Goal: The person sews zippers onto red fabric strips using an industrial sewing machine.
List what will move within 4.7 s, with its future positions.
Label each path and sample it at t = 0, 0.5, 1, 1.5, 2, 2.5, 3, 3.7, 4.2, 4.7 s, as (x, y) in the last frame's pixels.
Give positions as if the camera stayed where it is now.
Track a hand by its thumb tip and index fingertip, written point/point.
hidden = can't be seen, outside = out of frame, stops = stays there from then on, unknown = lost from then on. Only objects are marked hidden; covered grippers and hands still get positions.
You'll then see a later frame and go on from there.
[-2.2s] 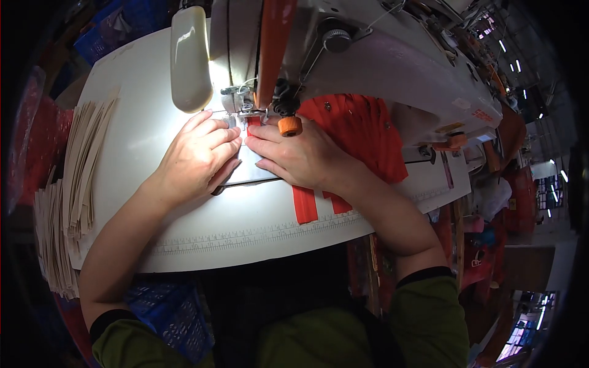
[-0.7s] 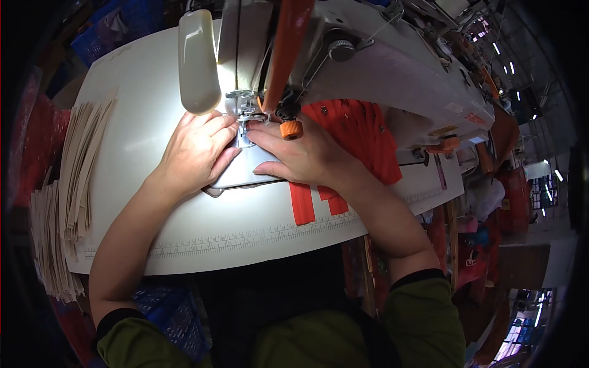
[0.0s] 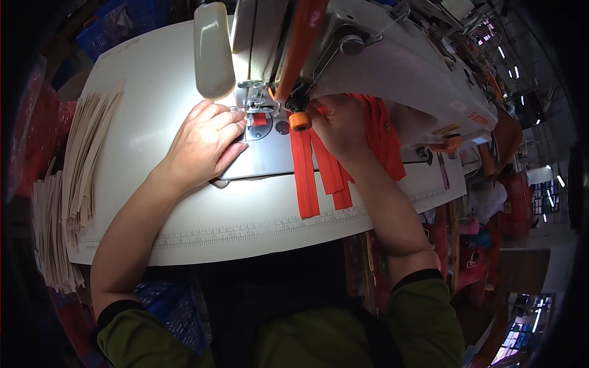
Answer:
red zipper with beige strip: (259, 119) (257, 117) (252, 42) (262, 52) (244, 51) (231, 51) (221, 63) (221, 67) (212, 73) (219, 61)
left hand: (241, 144)/(242, 126) (236, 123)/(234, 117) (252, 58)/(249, 56) (263, 55)/(254, 49) (226, 65)/(226, 62) (209, 55)/(219, 51) (192, 50)/(207, 44) (200, 59)/(213, 47) (189, 61)/(204, 51) (188, 41)/(207, 37)
right hand: (300, 112)/(299, 100) (292, 128)/(298, 113) (287, 145)/(287, 128) (282, 148)/(278, 131) (284, 150)/(279, 133) (291, 155)/(283, 136) (304, 161)/(297, 141) unknown

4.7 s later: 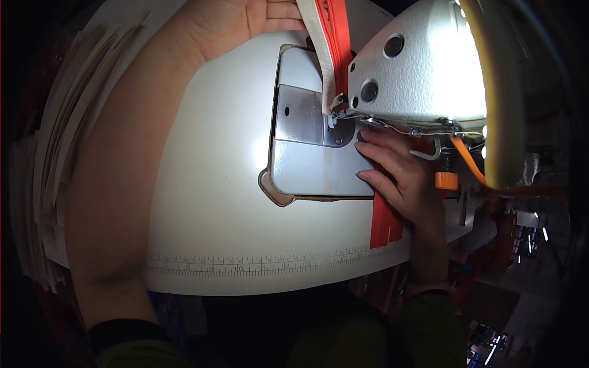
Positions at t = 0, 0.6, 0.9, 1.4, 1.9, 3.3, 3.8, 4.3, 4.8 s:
red zipper with beige strip: (329, 26) (320, 2) outside outside outside (324, 93) (304, 32) (274, 75) (326, 115)
left hand: outside outside outside outside outside (291, 36)/(299, 29) (316, 30)/(320, 23) (293, 117)/(299, 101) (336, 167)/(340, 154)

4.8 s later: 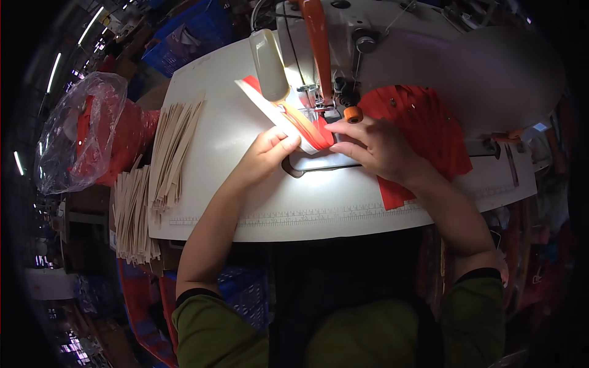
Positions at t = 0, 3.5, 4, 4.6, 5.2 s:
red zipper with beige strip: (288, 117) (291, 129) (318, 127) (298, 130) (264, 129)
red zipper with beige trim and white fabric flap: hidden (568, 169) (498, 258) (294, 203) (294, 190)
left hand: (300, 139)/(312, 134) (271, 139)/(273, 136) (285, 127)/(283, 111) (289, 145)/(294, 140) (294, 146)/(295, 137)

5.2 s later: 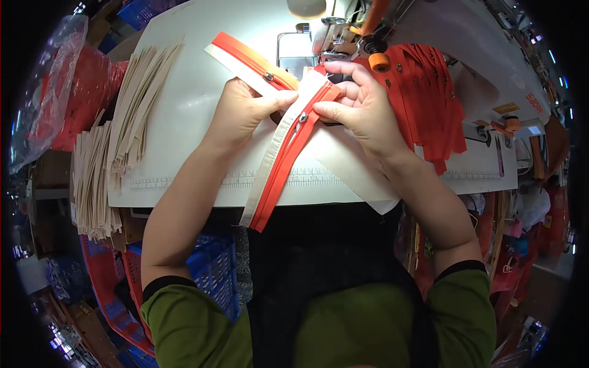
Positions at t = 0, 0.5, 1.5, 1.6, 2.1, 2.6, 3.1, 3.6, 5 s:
red zipper with beige strip: (258, 72) (264, 69) (286, 88) (286, 88) (284, 82) (284, 81) (288, 81) (288, 86) (294, 92)
red zipper with beige trim and white fabric flap: (287, 147) (303, 146) (304, 154) (304, 154) (305, 153) (302, 154) (307, 156) (307, 159) (315, 166)
left hand: (294, 94)/(294, 85) (281, 72)/(287, 73) (282, 86)/(296, 94) (279, 87)/(294, 90) (284, 92)/(292, 89) (296, 102)/(300, 102) (289, 101)/(292, 87) (292, 102)/(297, 90) (268, 80)/(282, 76)
right hand: (313, 105)/(320, 69) (316, 91)/(314, 98) (312, 87)/(309, 91) (313, 84)/(311, 91) (318, 80)/(314, 88) (317, 79)/(310, 85) (317, 78)/(308, 82) (320, 77)/(308, 81) (311, 77)/(298, 79)

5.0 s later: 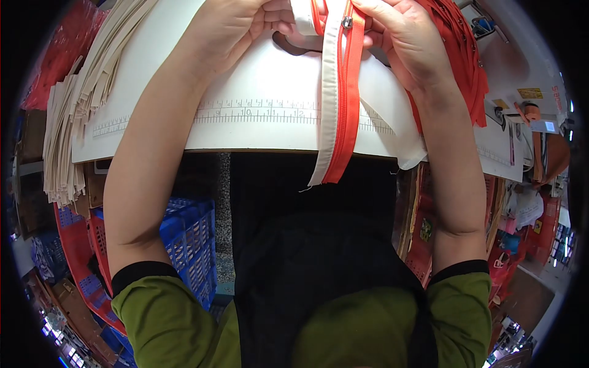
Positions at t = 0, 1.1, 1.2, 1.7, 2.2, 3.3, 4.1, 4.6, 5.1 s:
red zipper with beige strip: (309, 14) outside outside (245, 66) (260, 77) (276, 68) (163, 53) (178, 48) (183, 58)
red zipper with beige trim and white fabric flap: (341, 87) (344, 82) (349, 83) (384, 86) (396, 88) (404, 66) stops
pink thread snips: (511, 145) (511, 145) (511, 145) (511, 145) (511, 145) (511, 145) (511, 145) (511, 142) (533, 157)
left hand: outside outside outside (237, 66)/(223, 79) (234, 11)/(245, 5) (329, 19)/outside (296, 0)/outside (294, 6)/(293, 9) (289, 24)/(295, 25)
right hand: outside (359, 3)/(344, 6) (365, 7)/(353, 10) (417, 6)/(411, 8) (417, 8)/(414, 11) unknown

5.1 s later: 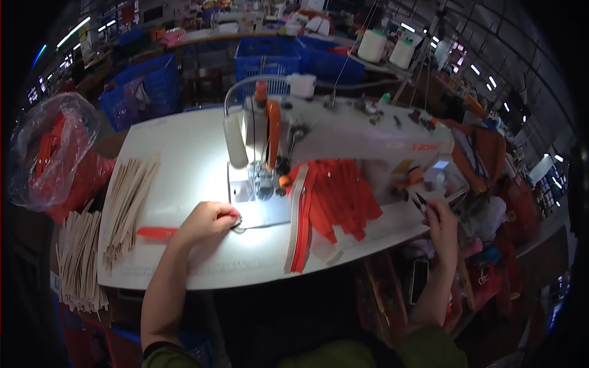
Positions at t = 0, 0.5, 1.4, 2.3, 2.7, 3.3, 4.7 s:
pink thread snips: (422, 206) (253, 208) (391, 215) hidden hidden hidden (392, 216)
left hand: (232, 217)/(236, 215) (231, 220)/(232, 223) (251, 309)/(252, 298) (253, 345)/(255, 338) (257, 357)/(261, 351) (224, 356)/(227, 348) (296, 303)/(294, 290)
right hand: (427, 212)/(426, 204) (257, 214)/(263, 206) (383, 214)/(385, 205) (390, 216)/(392, 208) (394, 217)/(395, 211) (387, 216)/(389, 209) (309, 300)/(294, 286)

